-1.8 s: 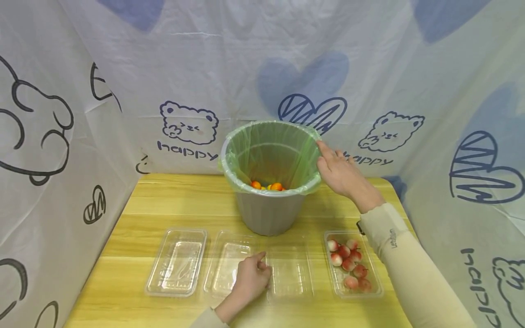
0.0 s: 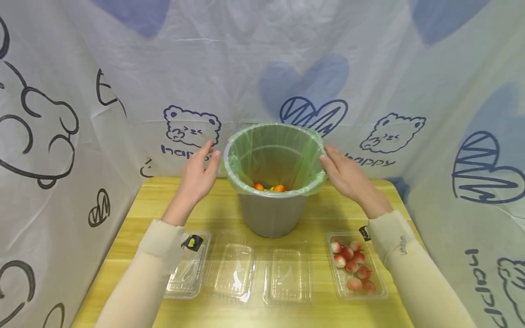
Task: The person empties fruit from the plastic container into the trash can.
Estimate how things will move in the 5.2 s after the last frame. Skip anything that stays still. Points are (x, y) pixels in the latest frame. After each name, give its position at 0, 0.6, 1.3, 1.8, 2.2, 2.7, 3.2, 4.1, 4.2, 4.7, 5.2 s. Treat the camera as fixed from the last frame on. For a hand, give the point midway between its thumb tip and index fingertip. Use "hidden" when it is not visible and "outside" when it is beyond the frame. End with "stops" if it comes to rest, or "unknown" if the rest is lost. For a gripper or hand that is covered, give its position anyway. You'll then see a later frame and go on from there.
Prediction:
clear plastic container: (356, 265) (356, 265) (356, 265) (356, 265) (356, 265) (355, 266) (356, 258) (365, 214) (365, 209) (366, 179) (337, 146)
bunch of small red and white peaches: (353, 265) (353, 265) (353, 265) (353, 265) (353, 265) (353, 266) (353, 257) (361, 215) (362, 208) (363, 178) (336, 148)
left hand: (217, 147) (232, 140) stops
right hand: (320, 150) (335, 171) (349, 208) (361, 234) (361, 243) (359, 249) (361, 244) (370, 208) (370, 200) (371, 169) (348, 139)

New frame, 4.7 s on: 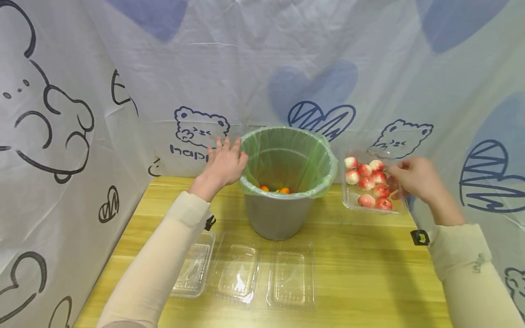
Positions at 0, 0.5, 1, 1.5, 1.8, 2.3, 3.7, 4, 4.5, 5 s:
clear plastic container: (372, 183) (344, 150) (312, 136) (304, 135) (299, 137) (296, 138) (294, 133) (295, 129) (295, 128) (302, 125)
bunch of small red and white peaches: (370, 182) (344, 152) (313, 139) (306, 138) (301, 137) (297, 138) hidden hidden hidden hidden
right hand: (378, 173) (356, 143) (329, 130) (319, 129) (314, 130) (309, 131) (308, 127) (309, 123) (311, 122) (320, 118)

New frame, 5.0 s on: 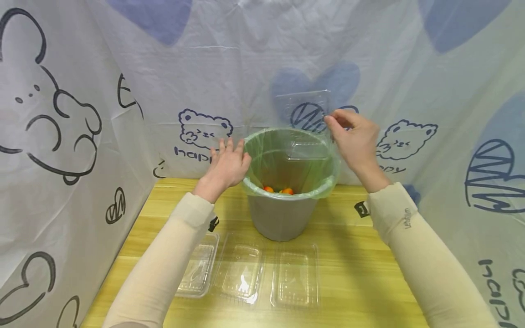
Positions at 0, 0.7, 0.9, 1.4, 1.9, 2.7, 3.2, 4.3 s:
clear plastic container: (304, 126) (347, 124) (358, 131) (367, 148) (370, 167) (370, 202) (370, 227) (358, 262)
right hand: (322, 119) (363, 119) (373, 126) (388, 142) (386, 158) (384, 194) (383, 217) (369, 248)

